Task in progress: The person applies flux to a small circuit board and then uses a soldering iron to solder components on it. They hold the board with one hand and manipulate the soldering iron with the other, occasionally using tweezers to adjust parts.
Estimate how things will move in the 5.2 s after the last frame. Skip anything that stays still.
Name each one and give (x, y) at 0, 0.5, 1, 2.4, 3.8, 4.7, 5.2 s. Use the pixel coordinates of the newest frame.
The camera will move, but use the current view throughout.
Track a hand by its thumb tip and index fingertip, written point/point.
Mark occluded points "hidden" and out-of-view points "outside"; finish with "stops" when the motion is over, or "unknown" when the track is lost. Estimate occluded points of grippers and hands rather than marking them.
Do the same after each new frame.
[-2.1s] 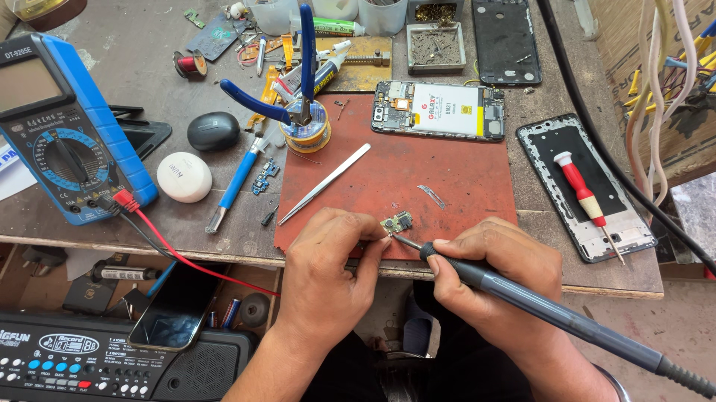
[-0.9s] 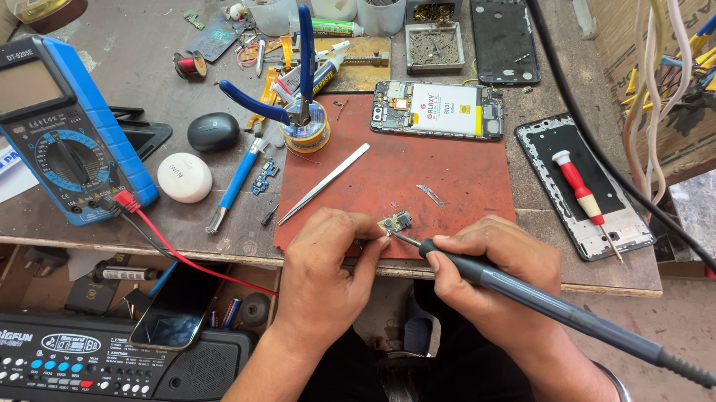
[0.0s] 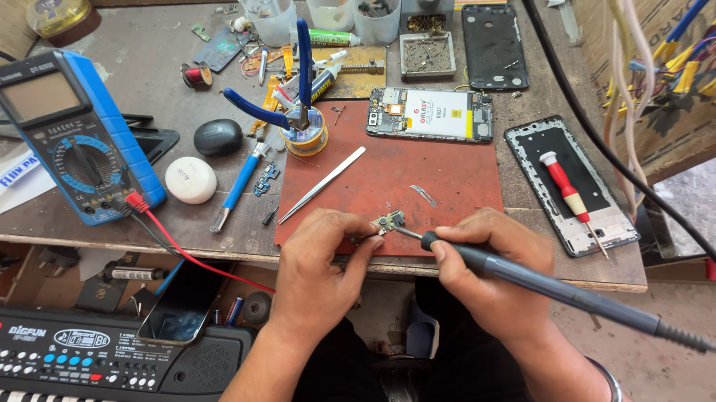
grey soldering iron: (530, 279) (562, 273) (569, 284) (573, 293) (580, 292) (563, 290) (541, 285)
metal tweezers: (322, 184) (322, 184) (329, 187) (355, 192) (361, 181) (340, 193) (322, 197)
left hand: (375, 239)/(367, 228) (352, 231)/(348, 210) (320, 211)/(314, 203) (389, 251)/(380, 246) (367, 247)/(374, 229) (335, 236)/(351, 202) (355, 214)/(361, 184)
right hand: (441, 243)/(444, 234) (472, 244)/(473, 235) (476, 257)/(477, 247) (487, 257)/(488, 246) (493, 248)/(498, 236) (476, 249)/(482, 237) (459, 243)/(465, 231)

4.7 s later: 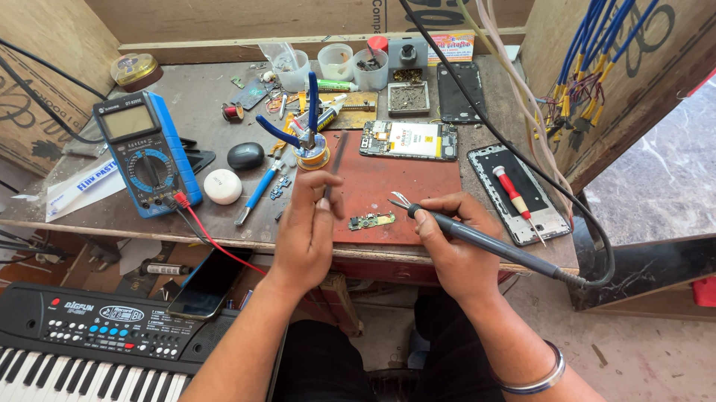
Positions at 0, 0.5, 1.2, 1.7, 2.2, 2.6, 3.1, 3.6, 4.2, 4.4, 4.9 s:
grey soldering iron: (479, 240) (465, 238) (451, 235) (445, 237) (438, 241) stops
metal tweezers: (331, 179) (316, 184) (326, 183) (332, 184) (329, 184) (330, 183) (332, 182) (332, 182) (336, 191) stops
left hand: (324, 201)/(335, 177) (339, 189)/(344, 171) (347, 188)/(346, 188) (351, 190)/(347, 188) (349, 190)/(344, 188) (349, 189)/(345, 187) (351, 190)/(347, 189) (350, 187)/(346, 187) (350, 194)/(348, 190) stops
right hand: (421, 214)/(426, 207) (411, 212)/(417, 205) (400, 209)/(405, 203) (391, 214)/(397, 209) (387, 215)/(395, 212) stops

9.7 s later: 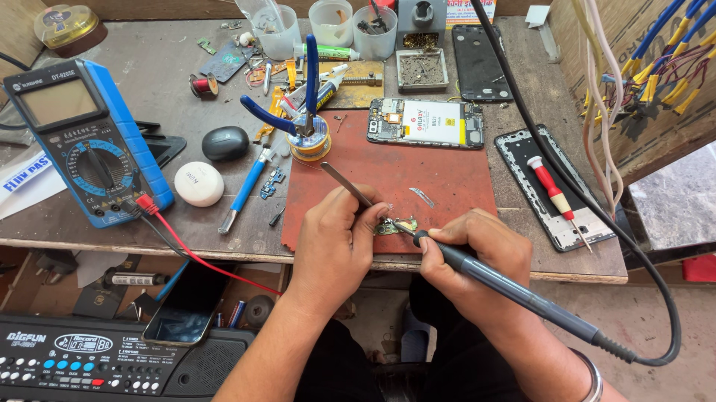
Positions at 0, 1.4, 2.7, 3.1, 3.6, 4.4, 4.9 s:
grey soldering iron: (497, 280) (494, 280) (509, 272) (512, 269) (522, 273) (562, 277) (552, 278)
small green circuit board: (394, 226) (394, 227) (395, 227) (397, 228) (403, 237) (429, 254) (404, 248)
metal tweezers: (357, 193) (357, 194) (357, 194) (357, 195) (346, 195) (376, 207) (358, 216)
left hand: (381, 206)/(376, 202) (381, 206)/(375, 203) (382, 207)/(376, 202) (385, 208)/(377, 204) (379, 207)/(375, 206) (398, 257)/(372, 254) (385, 263)/(350, 265)
right hand: (428, 241)/(441, 238) (425, 239)/(440, 236) (439, 227)/(449, 224) (443, 225)/(453, 219) (455, 231)/(464, 223) (492, 240)/(498, 226) (482, 241)/(488, 226)

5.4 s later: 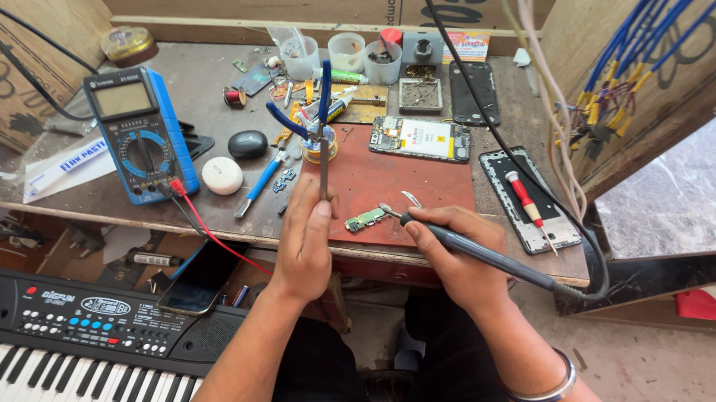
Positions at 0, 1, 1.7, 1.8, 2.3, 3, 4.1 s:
grey soldering iron: (474, 249) (455, 243) stops
small green circuit board: (367, 219) (355, 204) (362, 204) stops
metal tweezers: (324, 181) (327, 199) (333, 199) stops
left hand: (328, 201)/(335, 206) (341, 206)/(348, 203) (347, 206)/(356, 205) stops
right hand: (412, 227)/(415, 213) (397, 227)/(403, 215) stops

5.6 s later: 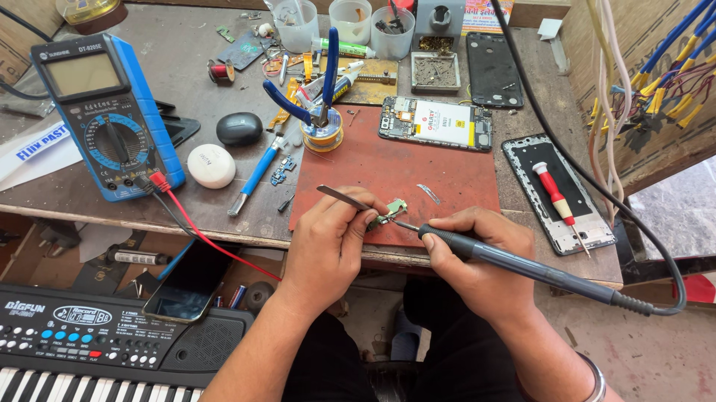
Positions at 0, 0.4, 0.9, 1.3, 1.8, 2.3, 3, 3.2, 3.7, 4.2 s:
grey soldering iron: (506, 260) (500, 262) (494, 263) stops
right hand: (430, 235)/(437, 225) (424, 242)/(431, 228) (419, 240)/(425, 225) stops

